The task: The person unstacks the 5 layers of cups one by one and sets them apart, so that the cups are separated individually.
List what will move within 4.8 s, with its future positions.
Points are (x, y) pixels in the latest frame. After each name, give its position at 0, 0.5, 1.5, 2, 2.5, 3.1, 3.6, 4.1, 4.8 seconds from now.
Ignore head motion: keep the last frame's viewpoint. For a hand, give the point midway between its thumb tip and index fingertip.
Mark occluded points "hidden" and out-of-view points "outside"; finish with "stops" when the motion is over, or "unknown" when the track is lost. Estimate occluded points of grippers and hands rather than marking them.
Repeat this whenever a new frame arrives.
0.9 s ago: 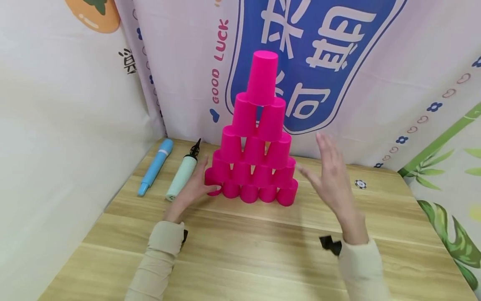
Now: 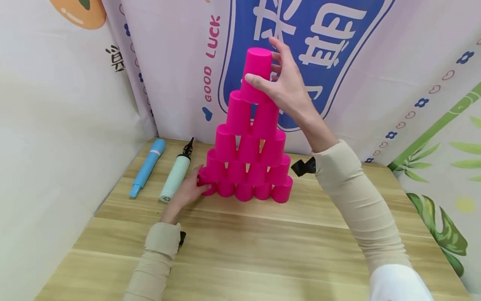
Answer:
pink plastic cup: (256, 74) (258, 69) (319, 113) (315, 154) (319, 165) (323, 165) stops
pink plastic cup: (265, 119) (265, 119) (265, 119) (265, 119) (265, 119) (265, 119) (265, 119) (268, 115) (304, 113)
right hand: (252, 60) (253, 60) (312, 106) (310, 150) (313, 162) (315, 150) (273, 105) (263, 110) (297, 108)

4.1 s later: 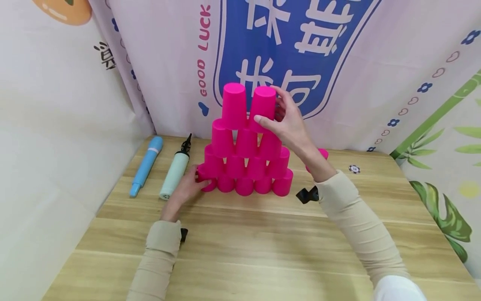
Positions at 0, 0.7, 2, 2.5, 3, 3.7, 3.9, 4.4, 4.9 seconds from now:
pink plastic cup: (262, 108) (299, 104) (339, 164) stops
pink plastic cup: (234, 105) (234, 105) (234, 105) (234, 105) (234, 105) (234, 104) (234, 104) (234, 104) (260, 98)
right hand: (258, 103) (293, 99) (336, 159) (333, 160) (317, 117) (231, 95) (229, 97) (229, 100) (255, 94)

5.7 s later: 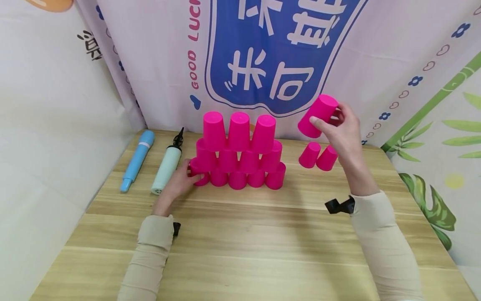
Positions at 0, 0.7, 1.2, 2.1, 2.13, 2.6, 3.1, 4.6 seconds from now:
pink plastic cup: (318, 115) (345, 156) (346, 168) stops
pink plastic cup: (263, 134) (263, 134) (263, 134) (263, 134) (263, 134) (263, 134) (263, 134) (286, 131)
right hand: (313, 109) (340, 149) (343, 163) (340, 166) (340, 166) (349, 146) (280, 122) (285, 123)

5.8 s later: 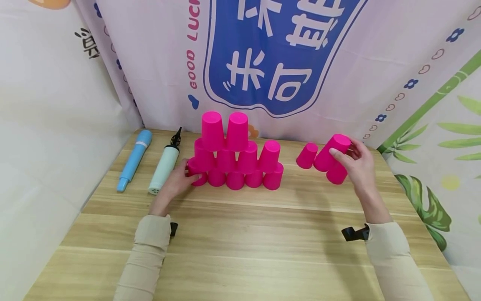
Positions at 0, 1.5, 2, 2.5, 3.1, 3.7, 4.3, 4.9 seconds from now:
pink plastic cup: (331, 152) (374, 166) (369, 172) (363, 176) (362, 176) (367, 177) stops
right hand: (331, 143) (372, 157) (368, 164) (360, 168) (359, 170) (342, 135) (238, 121) (230, 127)

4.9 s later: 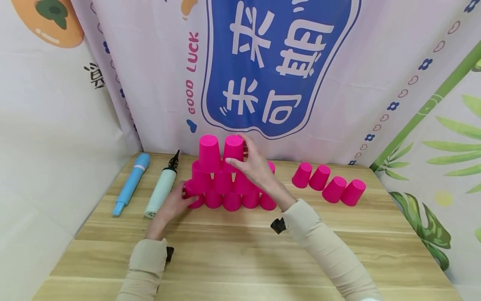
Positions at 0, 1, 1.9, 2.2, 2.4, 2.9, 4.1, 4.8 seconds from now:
pink plastic cup: (233, 153) (258, 151) (287, 155) (298, 162) (307, 169) (315, 180) (313, 187) (309, 187)
right hand: (226, 147) (251, 145) (281, 149) (292, 155) (302, 161) (308, 174) (308, 182) (310, 171)

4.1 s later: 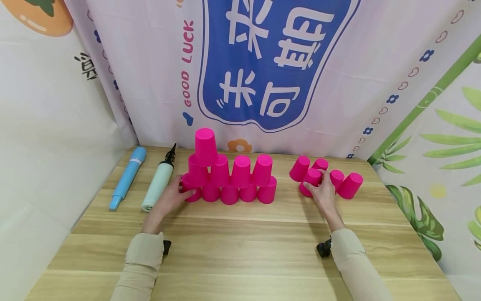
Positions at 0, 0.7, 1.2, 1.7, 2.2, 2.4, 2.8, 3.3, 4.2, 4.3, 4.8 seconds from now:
pink plastic cup: (206, 146) (206, 146) (206, 146) (206, 146) (205, 146) (205, 146) (213, 145) (245, 146) (290, 153) (294, 155) (308, 167)
right hand: (306, 176) (308, 165) (244, 136) (206, 133) (199, 141) (199, 142) (208, 140) (241, 143) (287, 151) (291, 152) (305, 163)

